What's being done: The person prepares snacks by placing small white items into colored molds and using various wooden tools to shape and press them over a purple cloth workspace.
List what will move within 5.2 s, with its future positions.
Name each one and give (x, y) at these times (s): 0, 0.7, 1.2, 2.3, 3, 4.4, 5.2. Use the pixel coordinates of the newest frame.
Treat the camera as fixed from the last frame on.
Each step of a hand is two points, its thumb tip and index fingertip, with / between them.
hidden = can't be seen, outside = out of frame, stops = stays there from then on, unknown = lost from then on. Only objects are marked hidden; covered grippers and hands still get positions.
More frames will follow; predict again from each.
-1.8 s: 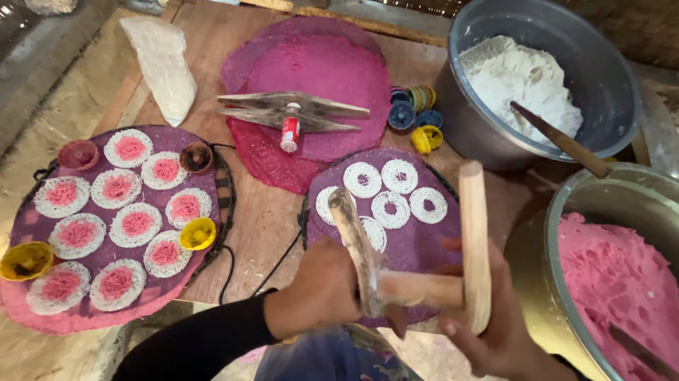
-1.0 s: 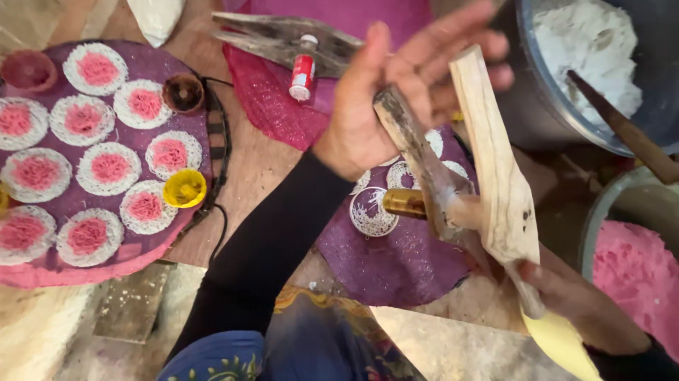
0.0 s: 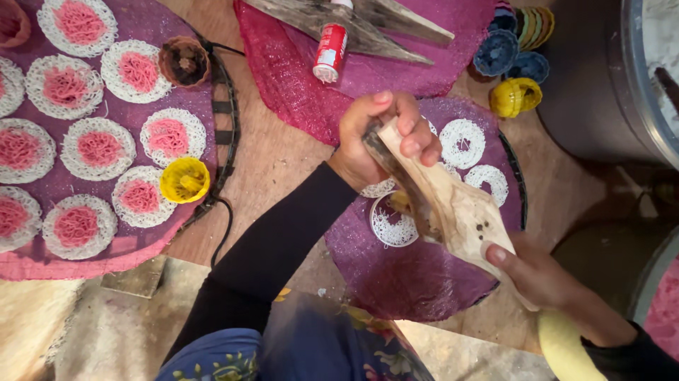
pale wooden press plunger: (470, 219) (470, 232) (498, 215) (333, 172) (465, 264) (432, 289) (403, 282)
wooden press barrel with brass tube: (422, 210) (427, 227) (444, 228) (319, 221) (399, 283) (391, 290) (365, 284)
white ring mold: (396, 219) (396, 219) hidden (377, 270) (364, 267) stops
left hand: (382, 96)/(398, 131) (389, 111)/(408, 146) (456, 252)/(467, 211) (362, 234)/(342, 185) (428, 308)/(429, 254) (319, 200)/(331, 229) (286, 187)/(301, 217)
right hand: (489, 249)/(471, 247) (494, 262)/(484, 275) (527, 285)/(471, 271) (380, 305)/(383, 234) (505, 373)/(462, 286) (448, 302)/(452, 297) (415, 300)/(437, 305)

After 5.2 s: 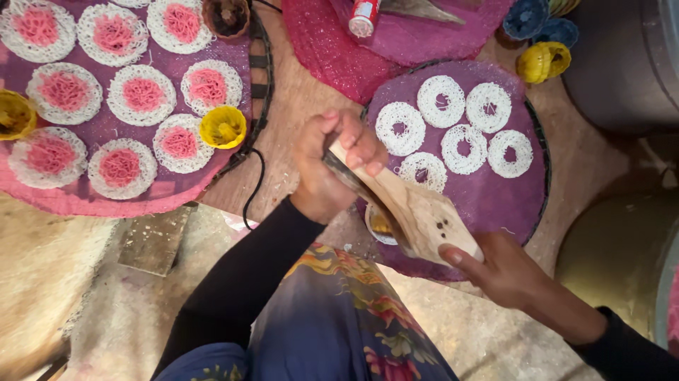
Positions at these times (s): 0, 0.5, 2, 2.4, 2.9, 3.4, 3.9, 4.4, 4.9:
pale wooden press plunger: (433, 222) (485, 223) (431, 167) (422, 160) (417, 138) (357, 94) (368, 86) (443, 204) (550, 219)
wooden press barrel with brass tube: (395, 224) (443, 212) (376, 178) (381, 177) (388, 176) (351, 148) (363, 140) (423, 180) (494, 227)
white ring mold: (386, 220) (386, 220) (394, 219) (436, 226) (402, 155) stops
round purple cloth tray with white rings: (451, 171) (451, 171) (451, 171) (451, 171) (451, 171) (435, 186) (461, 191) (449, 178) (449, 178)
left hand: (326, 113)/(338, 146) (388, 160)/(447, 133) (439, 212)/(440, 150) (440, 209)/(440, 149) (442, 190)/(443, 136) (397, 154)/(393, 110) (405, 152)/(401, 95) (442, 207)/(460, 171) (482, 208)/(516, 177)
right hand: (442, 248)/(460, 261) (496, 249)/(500, 273) (404, 244)/(412, 191) (431, 258)/(465, 183) (482, 232)/(514, 212) (533, 225)/(518, 219) (479, 279)/(484, 261) (567, 285)/(565, 269) (646, 77)/(631, 68)

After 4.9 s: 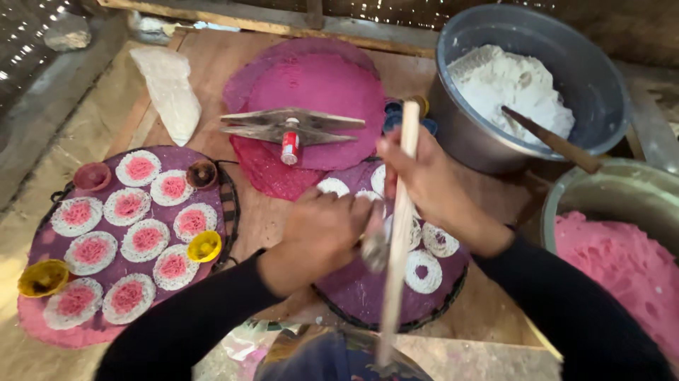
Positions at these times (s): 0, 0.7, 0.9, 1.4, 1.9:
pale wooden press plunger: (401, 228) (517, 228) (553, 160) (413, 192) (385, 210)
wooden press barrel with brass tube: (373, 246) (334, 249) (346, 260) (342, 243) (287, 225)
left hand: (363, 236)/(369, 208) (352, 269)/(352, 249) (367, 266)/(369, 248) (357, 224)/(360, 210) (291, 193)/(304, 191)
right hand: (392, 138)/(393, 136) (527, 159)/(537, 152) (600, 101)/(595, 111) (466, 174)/(453, 181) (454, 231)/(454, 215)

